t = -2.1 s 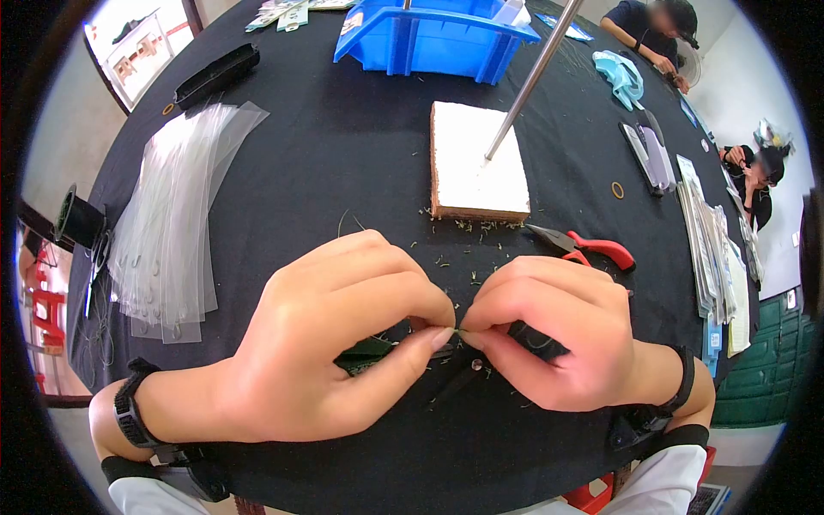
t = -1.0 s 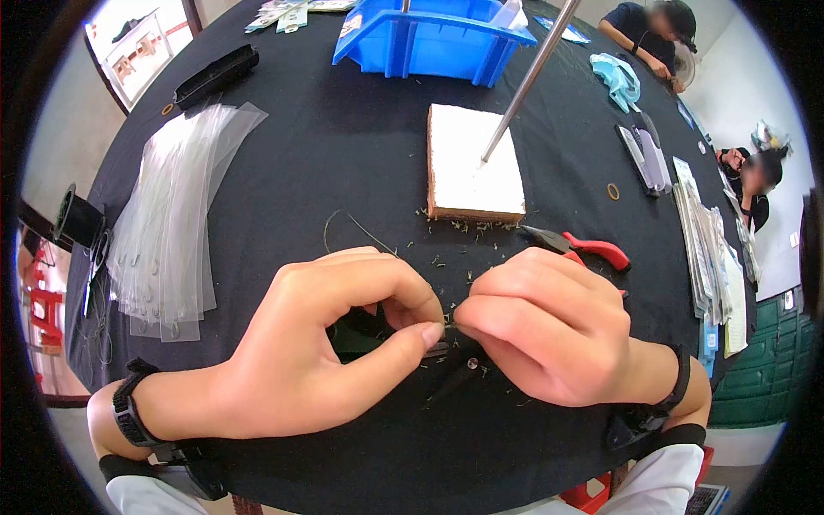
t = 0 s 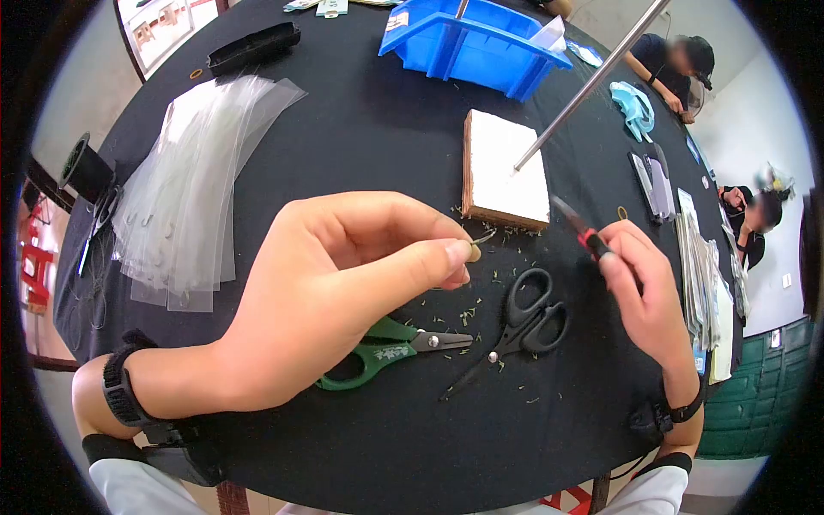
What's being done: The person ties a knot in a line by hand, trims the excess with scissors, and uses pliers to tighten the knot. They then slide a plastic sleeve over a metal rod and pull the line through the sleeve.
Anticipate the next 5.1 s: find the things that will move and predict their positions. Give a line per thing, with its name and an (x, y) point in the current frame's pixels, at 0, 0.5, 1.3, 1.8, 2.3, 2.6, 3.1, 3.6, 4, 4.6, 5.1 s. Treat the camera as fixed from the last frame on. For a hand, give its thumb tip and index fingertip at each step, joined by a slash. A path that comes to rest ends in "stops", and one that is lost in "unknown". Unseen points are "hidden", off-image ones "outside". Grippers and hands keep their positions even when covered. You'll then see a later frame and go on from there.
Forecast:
red and black needle-nose pliers: (590, 239) (539, 295) (528, 316) (532, 316) (532, 316) (532, 312) (556, 305) (539, 295) (531, 325) (531, 308) (545, 283)
thin green fishing line with hooks: (475, 242) (474, 241) (477, 282) (485, 282) (482, 282) (485, 284) (502, 291) (485, 274) (432, 275) (485, 281) (471, 254)
left hand: (453, 249)/(454, 257) (454, 244)/(457, 250) (464, 291)/(457, 294) (471, 286)/(463, 287) (471, 292)/(460, 293) (469, 293)/(461, 296) (481, 339)/(479, 344) (423, 106)/(457, 258) (440, 188)/(462, 207) (473, 282)/(477, 294) (455, 260)/(468, 274)
right hand: (593, 285)/(617, 281) (554, 352)/(514, 321) (533, 363)/(527, 351) (550, 372)/(518, 354) (546, 371)/(524, 357) (568, 360)/(524, 362) (586, 345)/(549, 360) (537, 346)/(551, 332) (542, 365)/(543, 359) (536, 363)/(538, 333) (538, 344)/(560, 297)

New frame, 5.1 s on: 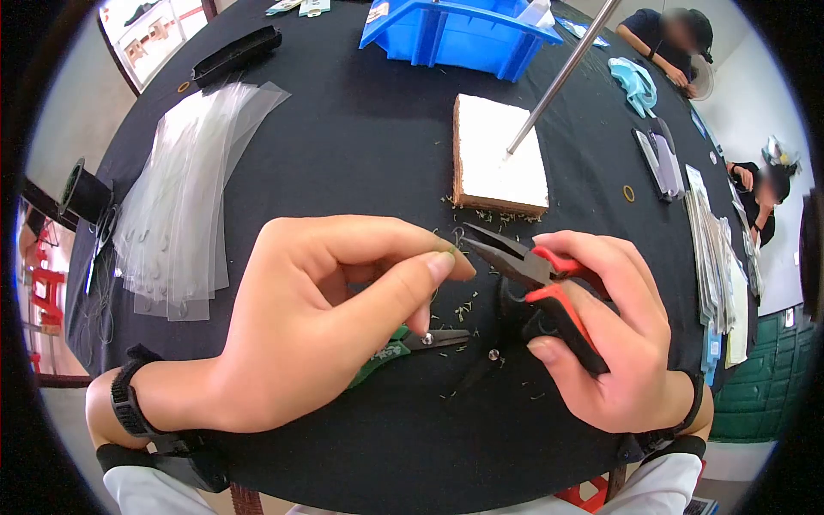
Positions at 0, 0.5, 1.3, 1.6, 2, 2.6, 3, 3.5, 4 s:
red and black needle-nose pliers: (541, 274) (535, 276) (542, 293) (542, 290) (543, 289) (541, 287) (542, 287) (542, 289) hidden
left hand: (435, 256)/(454, 269) (418, 267)/(429, 262) (443, 273)/(453, 287) (446, 264)/(463, 278) (449, 269)/(461, 287) (447, 271)/(454, 293) (446, 270)/(459, 290) (440, 250)/(444, 261) (438, 254)/(444, 260)
right hand: (535, 341)/(559, 288) (541, 336)/(562, 291) (529, 334)/(558, 316) (530, 333)/(558, 313) (530, 332)/(554, 312) (544, 323)/(557, 313) (544, 324)/(559, 318) (533, 334)/(556, 314) unknown

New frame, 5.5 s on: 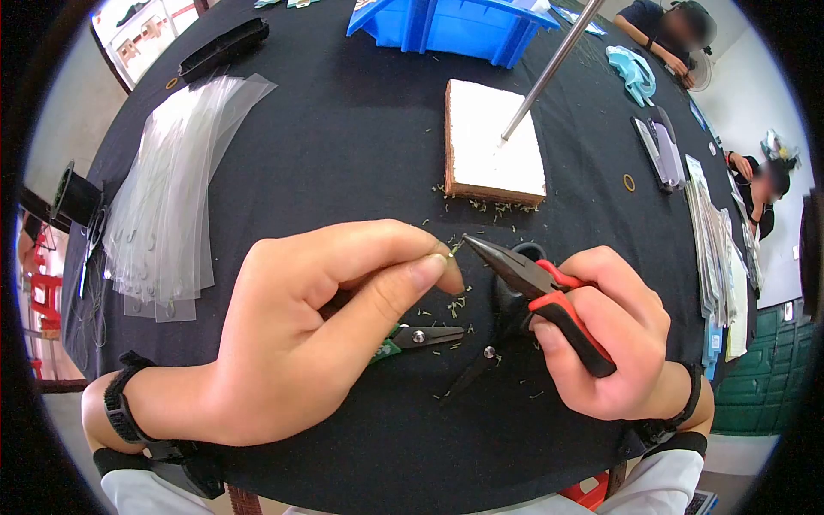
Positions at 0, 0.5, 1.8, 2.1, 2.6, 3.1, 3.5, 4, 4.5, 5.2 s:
red and black needle-nose pliers: (542, 285) (535, 271) (537, 292) (543, 297) (540, 290) (542, 288) (566, 311) (547, 341) (540, 325) (532, 341)
thin green fishing line with hooks: (451, 254) (444, 255) (451, 265) (460, 272) (456, 269) (450, 257) (498, 359) (499, 364) (452, 257) (464, 309)
left hand: (418, 268)/(428, 285) (405, 275)/(416, 289) (413, 279)/(427, 299) (415, 282)/(433, 294) (422, 283)/(433, 296) (418, 262)/(423, 265) (460, 366)/(469, 350) (461, 373)/(464, 352) (404, 277)/(407, 266) (425, 333)/(424, 316)
right hand: (543, 325)/(555, 310) (536, 326)/(550, 291) (525, 344)/(550, 311) (545, 334)/(563, 318) (542, 329)/(557, 311) (545, 319)/(555, 294) (533, 350)/(531, 319) (534, 362)/(548, 342) (536, 400)/(500, 332) (524, 407)/(508, 355)

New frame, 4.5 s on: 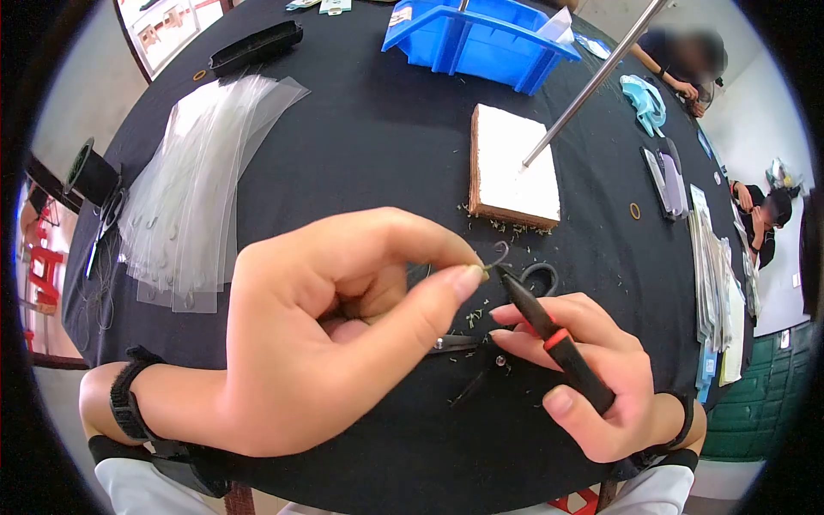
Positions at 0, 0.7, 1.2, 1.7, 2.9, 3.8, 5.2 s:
red and black needle-nose pliers: (552, 335) (544, 349) (540, 347) (544, 345) (547, 339) (555, 335) (532, 356)
thin green fishing line with hooks: (485, 269) (491, 315) (488, 314) (492, 316) (492, 311) (495, 307) (499, 322)
left hand: (443, 284)/(443, 275) (456, 336)/(455, 321) (456, 336)/(452, 326) (459, 336)/(455, 326) (464, 322)/(453, 319) (463, 313)/(452, 310) (438, 321)/(461, 303)
right hand: (547, 401)/(516, 340) (535, 408)/(521, 362) (530, 404)/(525, 373) (571, 382)/(525, 380) (577, 381)/(529, 376) (544, 385)/(543, 354) (557, 408)/(512, 398)

